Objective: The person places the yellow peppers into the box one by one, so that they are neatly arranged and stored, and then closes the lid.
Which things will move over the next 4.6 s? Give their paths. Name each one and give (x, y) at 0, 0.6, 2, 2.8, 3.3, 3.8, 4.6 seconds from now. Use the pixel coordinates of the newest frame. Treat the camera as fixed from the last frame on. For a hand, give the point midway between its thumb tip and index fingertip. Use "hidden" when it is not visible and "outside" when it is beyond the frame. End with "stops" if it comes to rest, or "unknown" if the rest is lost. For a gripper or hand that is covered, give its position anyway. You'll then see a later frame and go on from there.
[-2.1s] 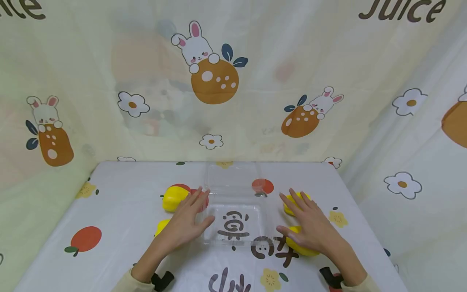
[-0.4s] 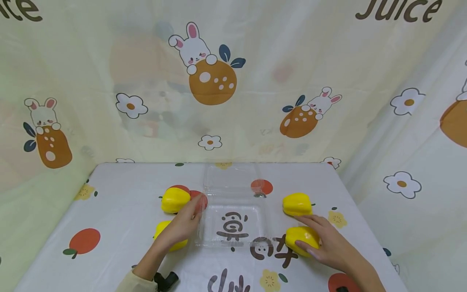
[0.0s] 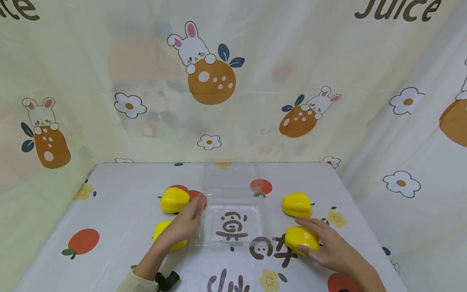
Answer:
yellow bell pepper: (301, 241) (302, 241) (302, 241) (300, 231) (295, 225) (286, 222) (271, 219)
right hand: (300, 231) (301, 235) (302, 235) (300, 226) (296, 222) (288, 219) (275, 217)

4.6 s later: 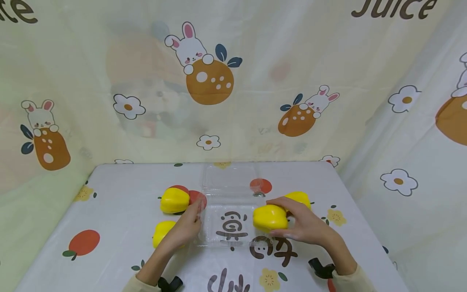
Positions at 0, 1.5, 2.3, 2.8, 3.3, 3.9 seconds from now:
yellow bell pepper: (270, 218) (254, 224) (251, 228) stops
right hand: (274, 216) (257, 220) (255, 224) stops

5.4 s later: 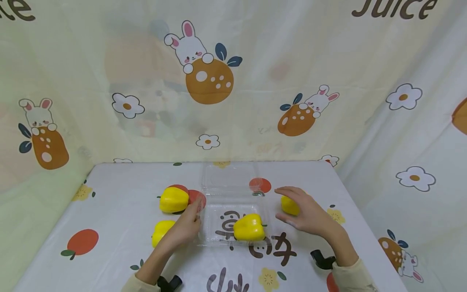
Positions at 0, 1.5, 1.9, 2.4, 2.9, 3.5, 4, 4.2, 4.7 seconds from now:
yellow bell pepper: (293, 204) (295, 203) (295, 203) (295, 204) (294, 204) (290, 198) (280, 198) (278, 198) (272, 198)
right hand: (282, 202) (304, 197) (304, 198) (303, 199) (303, 198) (298, 193) (290, 194) (288, 194) (282, 194)

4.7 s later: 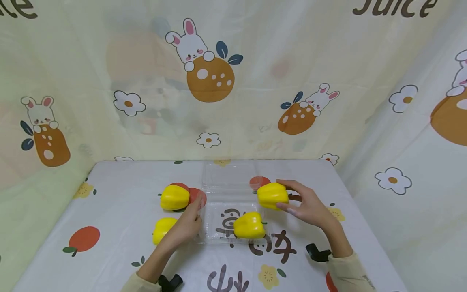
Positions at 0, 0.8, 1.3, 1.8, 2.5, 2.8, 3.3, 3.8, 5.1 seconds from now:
yellow bell pepper: (272, 195) (260, 196) (256, 197) (253, 198) (251, 198) stops
right hand: (283, 192) (270, 192) (265, 193) (261, 193) (260, 194) (260, 194) (259, 194) (258, 195) (256, 196)

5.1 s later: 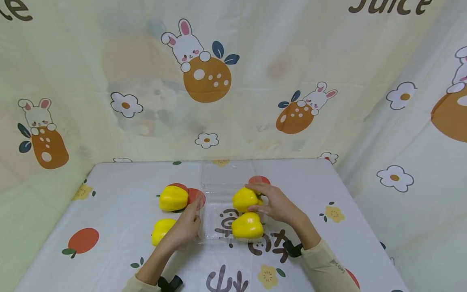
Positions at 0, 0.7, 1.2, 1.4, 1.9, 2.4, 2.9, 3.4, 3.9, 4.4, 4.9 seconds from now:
right hand: (254, 196) (253, 197) (253, 197) (253, 198) (254, 197) (254, 195) (255, 196) (256, 199) (256, 198) (256, 197) (268, 194)

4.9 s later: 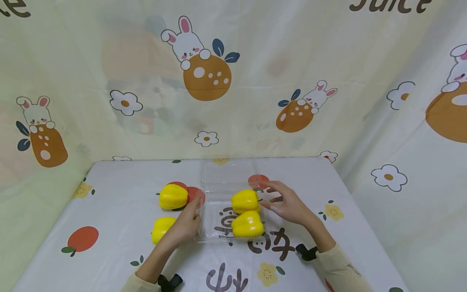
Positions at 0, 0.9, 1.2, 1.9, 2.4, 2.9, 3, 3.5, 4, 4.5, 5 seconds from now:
left hand: (211, 203) (211, 203) (211, 203) (209, 202) (206, 202) (197, 211) (194, 214) (182, 220) (180, 223) stops
right hand: (267, 193) (271, 206) stops

